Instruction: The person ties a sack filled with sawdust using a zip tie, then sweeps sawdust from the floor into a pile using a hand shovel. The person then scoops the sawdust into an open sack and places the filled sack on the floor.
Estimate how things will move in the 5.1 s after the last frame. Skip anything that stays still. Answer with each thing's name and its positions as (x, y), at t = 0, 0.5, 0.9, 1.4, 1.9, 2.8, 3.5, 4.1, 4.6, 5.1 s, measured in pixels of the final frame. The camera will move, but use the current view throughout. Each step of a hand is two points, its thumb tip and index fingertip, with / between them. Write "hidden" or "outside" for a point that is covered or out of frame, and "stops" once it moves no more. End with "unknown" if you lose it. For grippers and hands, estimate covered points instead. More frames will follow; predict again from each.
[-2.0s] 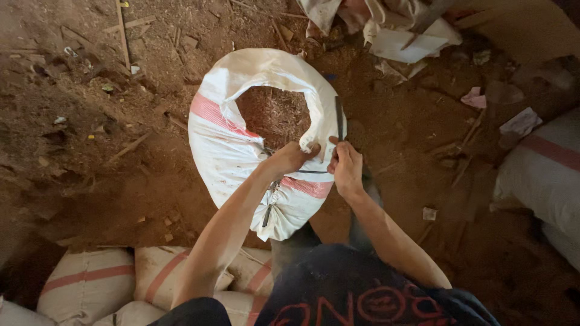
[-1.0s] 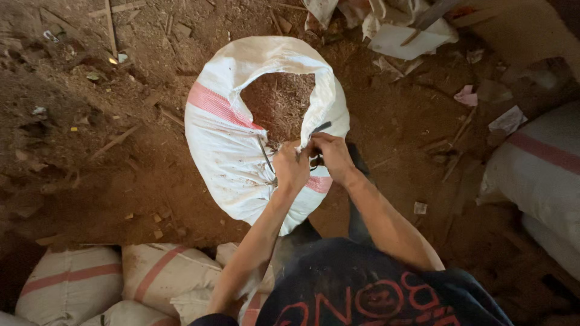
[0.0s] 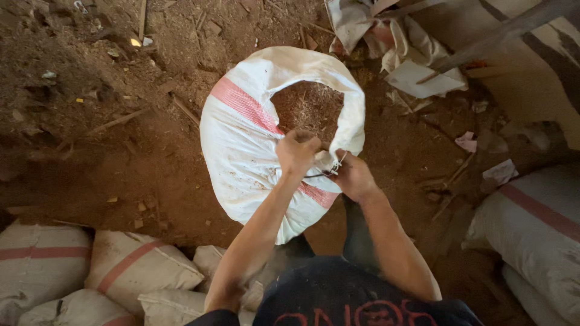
white woven sack with red stripe: (281, 143) (280, 148) (281, 145) (296, 150) (285, 144) (272, 139) (285, 139) (275, 140) (284, 147) (283, 145)
black zip tie strap: (333, 168) (294, 109) (253, 102) (191, 74) (201, 74) (221, 38) (209, 47) (324, 13) (278, 73) (240, 122)
left hand: (313, 137)/(307, 135) (296, 120)/(288, 115) (302, 161)/(278, 130) (332, 161)/(318, 140) (317, 151)/(295, 137) (293, 131)/(251, 118) (333, 83)/(326, 59) (263, 87)/(276, 77) (332, 73)/(333, 74) (297, 188)/(294, 181)
right hand: (343, 151)/(328, 148) (306, 144)/(311, 126) (266, 119)/(269, 128) (194, 78)/(193, 89) (207, 77)/(218, 88) (223, 41)/(229, 52) (210, 48)/(220, 56) (331, 15)/(339, 24) (268, 156)/(272, 161) (241, 124)/(247, 131)

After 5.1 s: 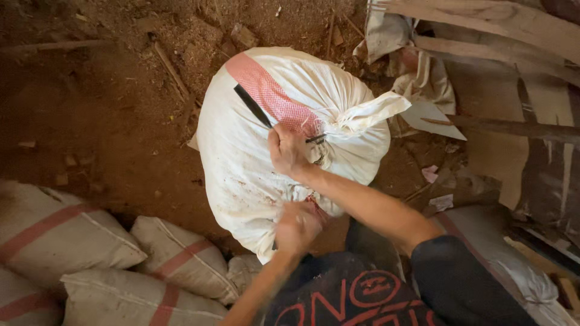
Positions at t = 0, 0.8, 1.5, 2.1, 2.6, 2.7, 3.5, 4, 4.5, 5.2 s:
black zip tie strap: (270, 127) (319, 33) (335, 130) (331, 140) (304, 114) (315, 100) (341, 139) (339, 138) (338, 141) (351, 164)
left hand: (311, 214)/(309, 205) (361, 149)/(356, 137) (347, 66)/(339, 79) (316, 164)/(311, 154) (320, 137)/(317, 139) (323, 133)/(317, 136) (338, 139)/(335, 134) (336, 139)/(333, 136) (339, 157)/(331, 154) (334, 84)/(321, 109)
right hand: (272, 130)/(274, 139) (320, 47)/(316, 51) (328, 146)/(326, 150) (323, 146)/(316, 147) (303, 104)/(301, 100) (318, 80)/(322, 74) (343, 143)/(342, 133) (344, 141)/(339, 135) (345, 155)/(341, 145) (362, 171)/(361, 187)

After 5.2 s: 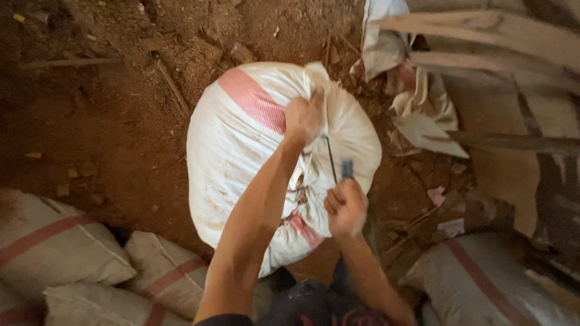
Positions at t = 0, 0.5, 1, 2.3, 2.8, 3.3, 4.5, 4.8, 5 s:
black zip tie strap: (337, 168) (337, 161) (336, 155) (248, 146) (319, 156) (340, 166) (350, 156) (340, 144) (334, 143)
left hand: (322, 87)/(311, 115) (314, 90)/(319, 120) (305, 106)/(321, 125) (322, 165)/(352, 132) (330, 77)/(333, 98) (333, 83)/(329, 101) (327, 146)/(324, 142) (325, 142)/(325, 141) (328, 147)/(326, 143)
right hand: (349, 176)/(348, 193) (369, 152)/(364, 170) (348, 172)/(348, 184) (264, 145)/(270, 148) (319, 174)/(316, 175) (355, 183)/(344, 189) (360, 152)/(363, 150) (349, 156)/(357, 152) (342, 152)/(349, 149)

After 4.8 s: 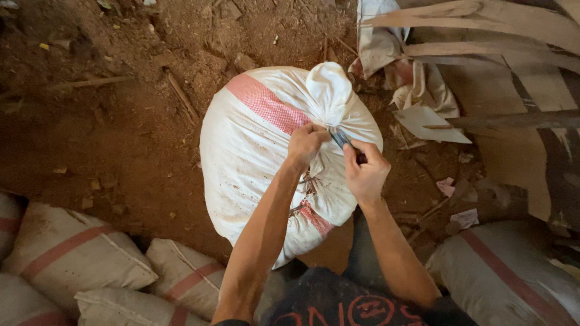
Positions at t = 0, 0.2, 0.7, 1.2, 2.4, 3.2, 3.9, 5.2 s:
black zip tie strap: (338, 138) (333, 137) (327, 140) (327, 141) (324, 138) (329, 140) (330, 138) (352, 121)
left hand: (325, 138)/(325, 137) (328, 142)/(326, 139) (320, 146)/(324, 138) (321, 135)/(326, 138) (316, 148)/(322, 140) (316, 135)/(318, 136) (313, 139)/(313, 136) (322, 142)/(313, 129)
right hand: (347, 147)/(354, 143) (340, 143)/(346, 140) (330, 137)/(332, 133) (331, 148)/(336, 143) (324, 143)/(324, 140) (327, 146)/(331, 135) (341, 147)/(341, 141) (367, 122)/(363, 122)

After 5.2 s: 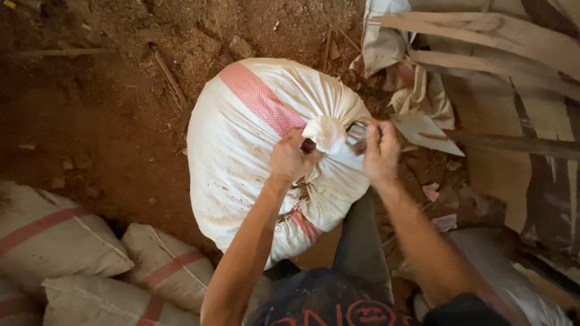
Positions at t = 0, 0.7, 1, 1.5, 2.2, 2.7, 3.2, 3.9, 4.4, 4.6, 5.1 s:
white woven sack with red stripe: (279, 158) (273, 171) (272, 193) (267, 204) (296, 222) (347, 269) outside outside outside outside (280, 238)
black zip tie strap: (355, 129) (366, 121) (360, 147) (348, 195) (376, 205) hidden hidden hidden hidden hidden hidden
left hand: (323, 149)/(314, 134) (321, 158)/(311, 143) (284, 245)/(253, 246) (272, 247)/(254, 244) (282, 248)/(286, 250) (366, 285)/(367, 283) outside outside outside outside outside
right hand: (371, 132)/(366, 131) (377, 102)/(378, 94) (339, 141)/(343, 117) (331, 124)/(319, 117) (341, 170)/(332, 169) (405, 235)/(421, 241) (386, 324)/(395, 325) outside outside outside (348, 291)/(350, 280)

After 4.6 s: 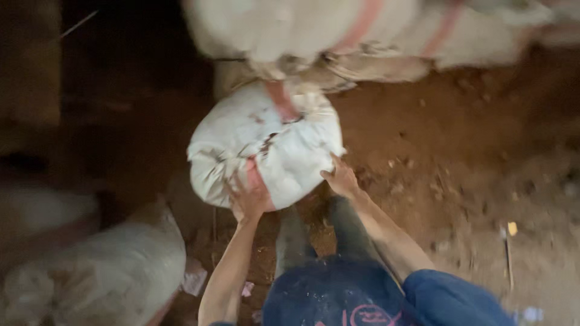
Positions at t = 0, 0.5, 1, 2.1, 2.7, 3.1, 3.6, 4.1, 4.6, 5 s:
white woven sack with red stripe: (266, 145) (267, 133) stops
hand shovel with wooden handle and flat metal blade: outside outside outside outside outside outside (328, 287) (441, 269) (350, 284) (331, 264)
left hand: (266, 193)/(234, 174) (333, 206)/(320, 192) (371, 202)/(364, 189) (431, 258)/(428, 249) outside outside (393, 307)/(391, 301) (528, 293)/(528, 288) (436, 316)/(441, 320) (414, 290)/(412, 287)
right hand: (321, 172)/(334, 155) (385, 285)/(384, 287) (413, 291)/(406, 294) outside outside outside (353, 284)/(352, 280) (479, 262)/(470, 252) (370, 273)/(369, 271) (350, 260)/(344, 255)

